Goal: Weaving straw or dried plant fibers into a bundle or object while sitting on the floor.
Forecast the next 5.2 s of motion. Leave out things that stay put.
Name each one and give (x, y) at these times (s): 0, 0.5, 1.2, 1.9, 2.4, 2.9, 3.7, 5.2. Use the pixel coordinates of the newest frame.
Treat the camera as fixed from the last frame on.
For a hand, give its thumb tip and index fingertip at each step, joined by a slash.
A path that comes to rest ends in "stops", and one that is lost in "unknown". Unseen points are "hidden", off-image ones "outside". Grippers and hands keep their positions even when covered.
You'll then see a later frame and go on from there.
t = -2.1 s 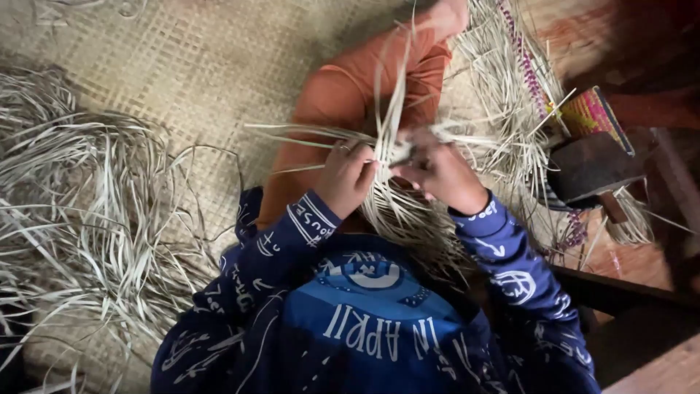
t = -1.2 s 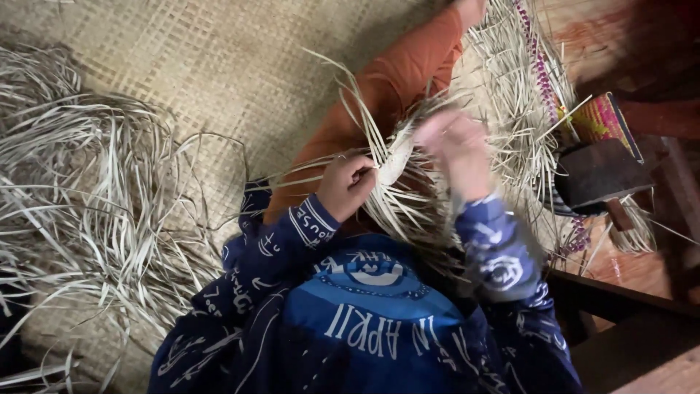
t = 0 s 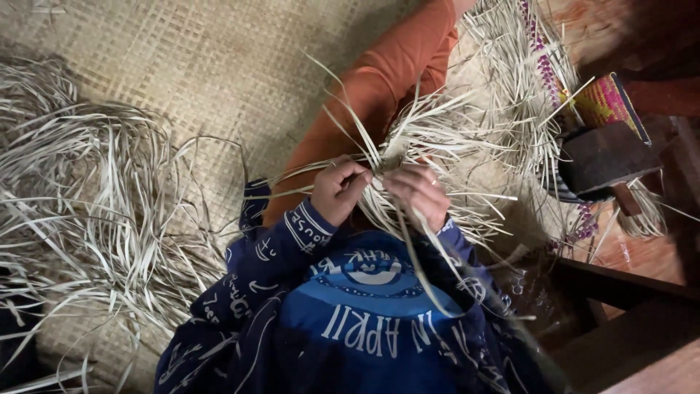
left hand: (368, 175)/(370, 179) (375, 181)/(375, 186) (366, 186)/(363, 187) (364, 187)/(370, 186) (358, 177)/(358, 177) (368, 181)/(366, 179) (365, 182)/(368, 176) (386, 181)/(382, 178)
right hand: (388, 194)/(383, 186) (382, 188)/(381, 187) (369, 193)/(374, 194) (367, 191)/(369, 179) (370, 214)/(380, 209) (379, 199)/(368, 190) (372, 180)/(374, 172) (398, 172)/(405, 171)

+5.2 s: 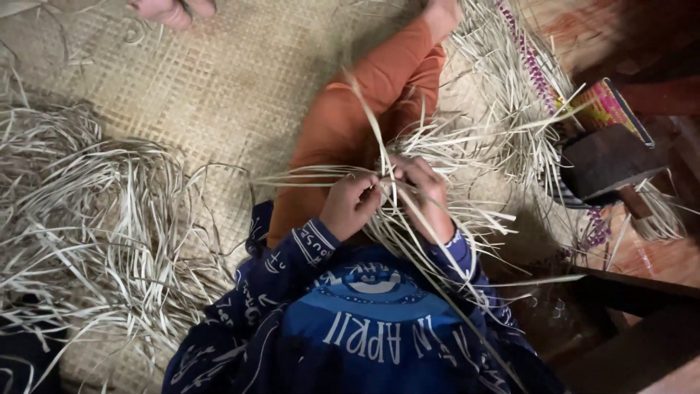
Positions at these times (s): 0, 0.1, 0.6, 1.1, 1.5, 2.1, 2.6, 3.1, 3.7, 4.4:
partly woven straw piece with loose strands: (390, 175) (390, 174) (387, 163) (406, 170) (410, 168) (416, 177) (405, 164) (411, 147) (409, 137) (411, 135)
left hand: (382, 192)/(379, 189) (377, 186)/(376, 191) (378, 160)/(373, 163) (399, 166)/(389, 173) (398, 171)/(391, 179) (407, 185)/(398, 188) (405, 160)/(394, 167) (415, 154)/(405, 144) (404, 149)/(401, 143) (398, 145)/(399, 138)
right hand: (390, 182)/(398, 181) (382, 184)/(390, 181) (439, 186)/(435, 179) (589, 207)/(582, 179) (407, 164)/(407, 167) outside (370, 222)/(373, 205) (409, 164)/(410, 158) (405, 142)/(404, 138) (407, 139)/(404, 135)

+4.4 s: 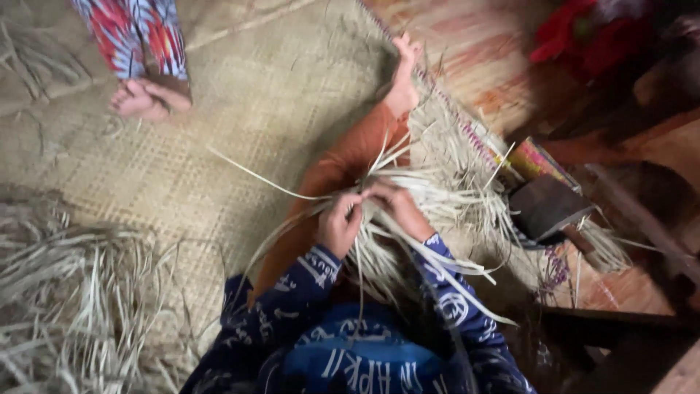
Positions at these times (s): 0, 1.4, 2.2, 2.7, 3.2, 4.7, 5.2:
partly woven straw piece with loose strands: (370, 195) (349, 207) (341, 219) (369, 185) (380, 198) (372, 189) (365, 191)
left hand: (361, 205)/(360, 199) (335, 190)/(326, 179) (292, 221)/(291, 224) (353, 199)/(348, 191) (361, 194)/(363, 197) (359, 193)/(359, 192) (352, 198)/(354, 198)
right hand: (367, 199)/(364, 196) (329, 239)/(345, 225) (360, 217)/(347, 208) (371, 186)/(366, 179) (383, 215)/(380, 212) (402, 206)/(400, 185) (360, 208)/(357, 202)

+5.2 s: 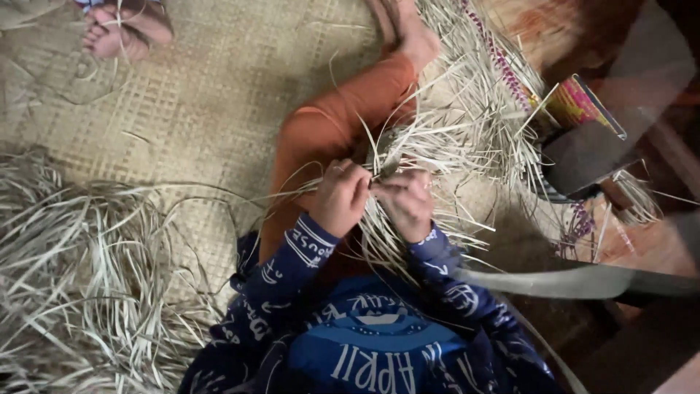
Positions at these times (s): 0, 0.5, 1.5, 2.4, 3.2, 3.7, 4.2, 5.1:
partly woven straw piece with loose strands: (381, 173) (376, 174) (374, 187) (367, 184) (366, 187) (370, 182) (364, 182) (369, 190)
left hand: (366, 181)/(367, 182) (364, 181)/(363, 184) (362, 185)/(359, 177) (353, 193)/(359, 185) (354, 190)/(355, 189) (358, 194)/(358, 192) (349, 192)/(351, 195) (366, 198)/(360, 197)
right hand: (374, 193)/(371, 187) (392, 216)/(375, 195) (378, 194)/(377, 195) (366, 195)/(371, 190) (373, 194)/(366, 191) (369, 189)/(370, 182) (377, 212)/(364, 199) (376, 187)/(373, 183)

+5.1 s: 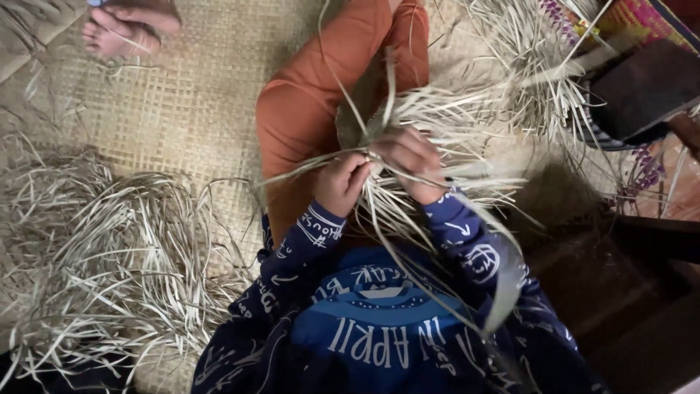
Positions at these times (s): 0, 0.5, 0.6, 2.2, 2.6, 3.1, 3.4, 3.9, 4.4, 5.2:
partly woven straw piece with loose strands: (374, 156) (376, 155) (377, 154) (383, 151) (378, 143) (375, 149) (375, 148) (379, 150) (383, 157) (377, 151)
left hand: (373, 165)/(367, 165) (369, 165)/(365, 161) (369, 164)/(365, 161) (376, 161)/(375, 159) (377, 154)/(363, 150) (374, 158)/(363, 146) (373, 163)/(357, 157) (366, 161)/(369, 151) (374, 165)/(375, 157) (367, 139)/(370, 150)
right hand: (378, 153)/(375, 149) (364, 135)/(366, 130) (363, 133)/(365, 129) (419, 64)/(414, 49) (379, 170)/(381, 151) (380, 163)/(379, 163) (379, 171)/(373, 155) (378, 158)/(373, 145) (383, 144)/(381, 145) (386, 155)/(383, 150)

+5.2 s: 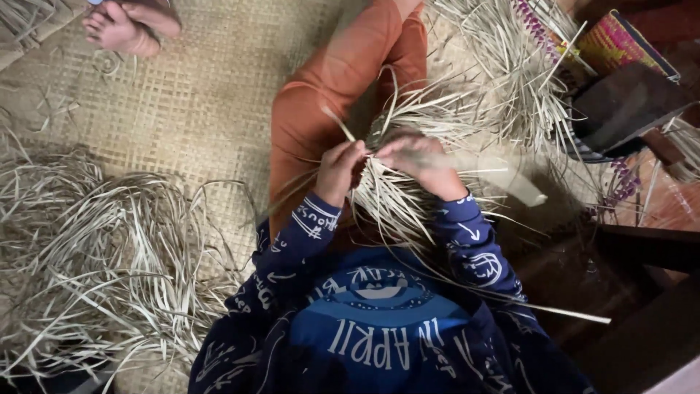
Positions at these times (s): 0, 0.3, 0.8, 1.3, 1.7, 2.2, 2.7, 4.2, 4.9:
left hand: (365, 143)/(368, 153) (375, 160)/(371, 161) (370, 153)/(368, 159) (367, 153)/(359, 168) (369, 164)/(366, 158) (370, 165)/(367, 156) (374, 164)/(375, 165) (357, 149)/(352, 150) (360, 163)/(362, 161)
right hand: (385, 158)/(381, 153) (389, 146)/(388, 131) (384, 145)/(388, 153) (370, 169)/(377, 160) (372, 162)/(373, 154) (373, 160)/(369, 150) (374, 166)/(374, 160) (373, 162)/(369, 153) (374, 165)/(370, 161)

